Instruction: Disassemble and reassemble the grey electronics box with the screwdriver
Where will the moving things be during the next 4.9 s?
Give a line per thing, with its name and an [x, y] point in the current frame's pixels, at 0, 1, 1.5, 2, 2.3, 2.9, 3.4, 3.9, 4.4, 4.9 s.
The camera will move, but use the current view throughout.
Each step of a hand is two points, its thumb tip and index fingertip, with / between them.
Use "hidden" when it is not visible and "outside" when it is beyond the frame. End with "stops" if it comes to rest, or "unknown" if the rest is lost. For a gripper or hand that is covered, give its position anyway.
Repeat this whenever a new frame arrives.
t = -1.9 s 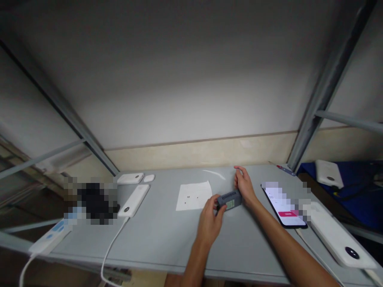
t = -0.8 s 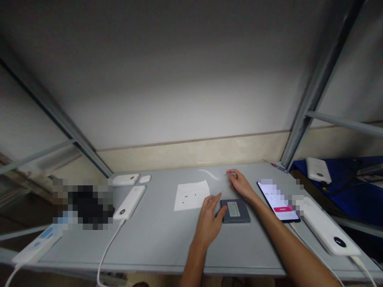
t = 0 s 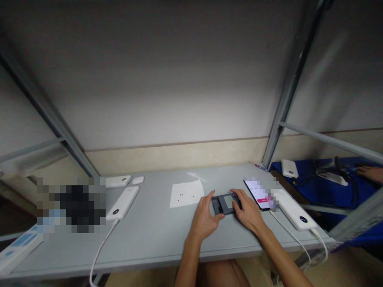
grey box cover with orange marking: [218, 205] [219, 203] [215, 181] [221, 180] [223, 184] stops
grey box base tray: [228, 203] [236, 196] [231, 204] [233, 207] [234, 207] [235, 206] [234, 211] [228, 210] stops
green circuit board: hidden [234, 201] [228, 209] [230, 212] [232, 214] [232, 212] [232, 218] [229, 219] stops
small screwdriver: [236, 197] [244, 193] [242, 198] [241, 198] [241, 198] [257, 191] [254, 193] [245, 193] [240, 197] [241, 200]
left hand: [221, 215]/[214, 191] [217, 206]/[212, 204] [215, 182]/[210, 182] [223, 182]/[218, 176] [223, 190]/[223, 185] [231, 221]/[228, 199] [235, 227]/[236, 212] [235, 225]/[234, 215] stops
right hand: [235, 200]/[230, 190] [241, 195]/[241, 190] [239, 198]/[237, 195] [240, 199]/[236, 195] [239, 198]/[236, 194] [262, 188]/[253, 189] [258, 188]/[254, 189] [247, 190]/[244, 189] [242, 193]/[237, 196] [239, 202]/[241, 200]

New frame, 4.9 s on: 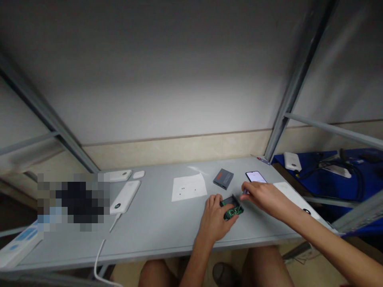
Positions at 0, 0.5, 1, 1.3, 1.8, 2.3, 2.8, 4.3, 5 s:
grey box base tray: [231, 204] [233, 207] [237, 208] [237, 207] [238, 207] [238, 207] [238, 207] [237, 203] [237, 202]
green circuit board: [232, 211] [234, 212] [238, 211] [239, 211] [239, 211] [239, 211] [239, 210] stops
small screwdriver: [244, 194] [228, 199] [235, 197] [239, 196] [240, 196] [241, 194] [242, 194] [242, 193] [245, 195]
left hand: [238, 217]/[237, 209] [237, 216]/[237, 205] [238, 202]/[238, 201] [240, 203]/[239, 204] [244, 202]/[239, 205] [243, 203]/[241, 206] [242, 203]/[239, 206] [242, 206]/[238, 208] [239, 214]/[240, 211]
right hand: [243, 196]/[245, 194] [247, 201]/[235, 205] [242, 205]/[228, 199] [243, 198]/[239, 197] [244, 197]/[242, 197] [242, 196]/[243, 196] [242, 195]/[242, 195] [241, 191]/[243, 191] [254, 194]/[244, 196]

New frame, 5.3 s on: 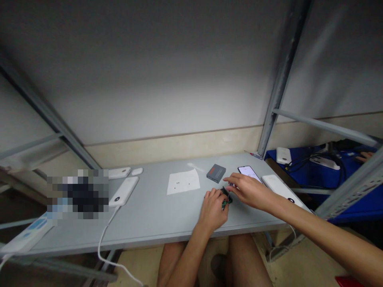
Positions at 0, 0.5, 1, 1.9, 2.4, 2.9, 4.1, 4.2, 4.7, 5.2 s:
grey box base tray: [226, 194] [225, 193] [226, 194] [225, 192] [223, 191] [221, 191] [217, 198] stops
green circuit board: [224, 204] hidden hidden hidden hidden hidden [214, 204] stops
small screwdriver: [230, 187] [235, 190] [246, 193] [251, 204] [235, 209] [227, 212] [226, 213] [226, 213] [226, 214] [235, 201]
right hand: [230, 186]/[224, 184] [246, 188]/[229, 186] [254, 185]/[250, 184] [253, 191]/[249, 187] [236, 191]/[231, 190] [230, 192]/[225, 193] [229, 194]/[223, 194] [229, 194]/[223, 194] [228, 193]/[224, 193] [238, 185]/[239, 181]

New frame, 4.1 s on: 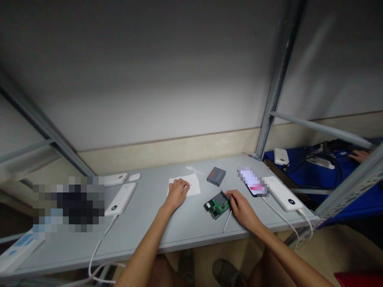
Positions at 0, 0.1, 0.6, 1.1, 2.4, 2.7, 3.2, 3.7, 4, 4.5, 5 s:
small screwdriver: [229, 217] [229, 217] [228, 217] [238, 204] [216, 190] [215, 192] [217, 191] [216, 192] [211, 192] stops
left hand: [189, 185]/[189, 187] [189, 187]/[189, 188] [180, 185]/[181, 188] [189, 193]/[191, 191] [219, 214]/[218, 201] [219, 214]/[219, 202] [219, 214]/[219, 204] [218, 214]/[219, 205] [217, 212]/[216, 202] [213, 198]/[215, 199] [216, 201]/[215, 200]
right hand: [231, 197]/[225, 197] [231, 197]/[225, 197] [230, 196]/[226, 196] [240, 188]/[241, 183] [214, 184]/[215, 185] [213, 185]/[212, 187] [215, 184]/[216, 185] [215, 190]/[213, 189] [213, 195]/[206, 196] [209, 186]/[204, 191] [210, 191]/[207, 192]

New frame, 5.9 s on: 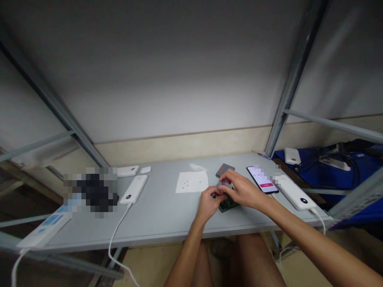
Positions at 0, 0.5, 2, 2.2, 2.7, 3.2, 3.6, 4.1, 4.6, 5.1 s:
green circuit board: [227, 205] [226, 204] [226, 203] [226, 203] [226, 203] [221, 202] [202, 206] [194, 210] [196, 209] [219, 203]
small screwdriver: [222, 185] [221, 185] [229, 180] [239, 181] [252, 196] [241, 198] [243, 196] [244, 201] stops
left hand: [226, 195]/[223, 196] [224, 195]/[223, 196] [219, 191]/[220, 193] [204, 185]/[206, 184] [207, 192]/[207, 184] [218, 207]/[215, 198] [196, 212]/[196, 198] [193, 216]/[194, 197] [192, 215]/[189, 197] [219, 210]/[211, 191]
right hand: [222, 186]/[219, 183] [222, 182]/[217, 183] [236, 173]/[233, 172] [248, 174]/[246, 172] [246, 176]/[241, 175] [235, 207]/[230, 195] [238, 203]/[231, 198] [237, 204]/[234, 189] [237, 204]/[233, 193] [236, 204]/[234, 196]

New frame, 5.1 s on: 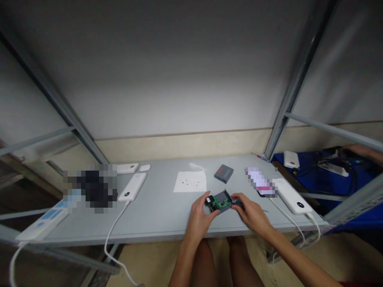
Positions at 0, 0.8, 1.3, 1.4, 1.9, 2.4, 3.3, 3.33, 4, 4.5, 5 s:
grey box base tray: [223, 199] [225, 201] [225, 198] [225, 197] [226, 196] [224, 195] [222, 210] [222, 210] [222, 211] [222, 210] [220, 209]
green circuit board: [217, 204] [220, 206] [221, 203] [221, 203] [225, 200] [228, 199] [228, 208] [227, 208] [227, 209] [227, 208] [225, 205]
small screwdriver: [239, 203] [242, 205] [241, 205] [241, 204] [243, 202] [241, 202] [259, 206] [259, 205] [257, 205] [247, 201] [217, 178]
left hand: [216, 211]/[209, 192] [221, 213]/[218, 199] [221, 211]/[218, 198] [221, 211]/[218, 197] [226, 205]/[219, 192] [226, 211]/[219, 199] [220, 217]/[215, 198] [220, 218]/[216, 198] [221, 225]/[215, 200] [222, 225]/[214, 201] [218, 218]/[213, 202]
right hand: [234, 206]/[231, 198] [233, 205]/[233, 203] [235, 205]/[230, 199] [235, 205]/[230, 198] [236, 202]/[234, 190] [234, 208]/[233, 193] [235, 215]/[229, 198] [235, 215]/[229, 198] [236, 215]/[229, 200] [243, 203]/[239, 196] [221, 177]/[222, 176]

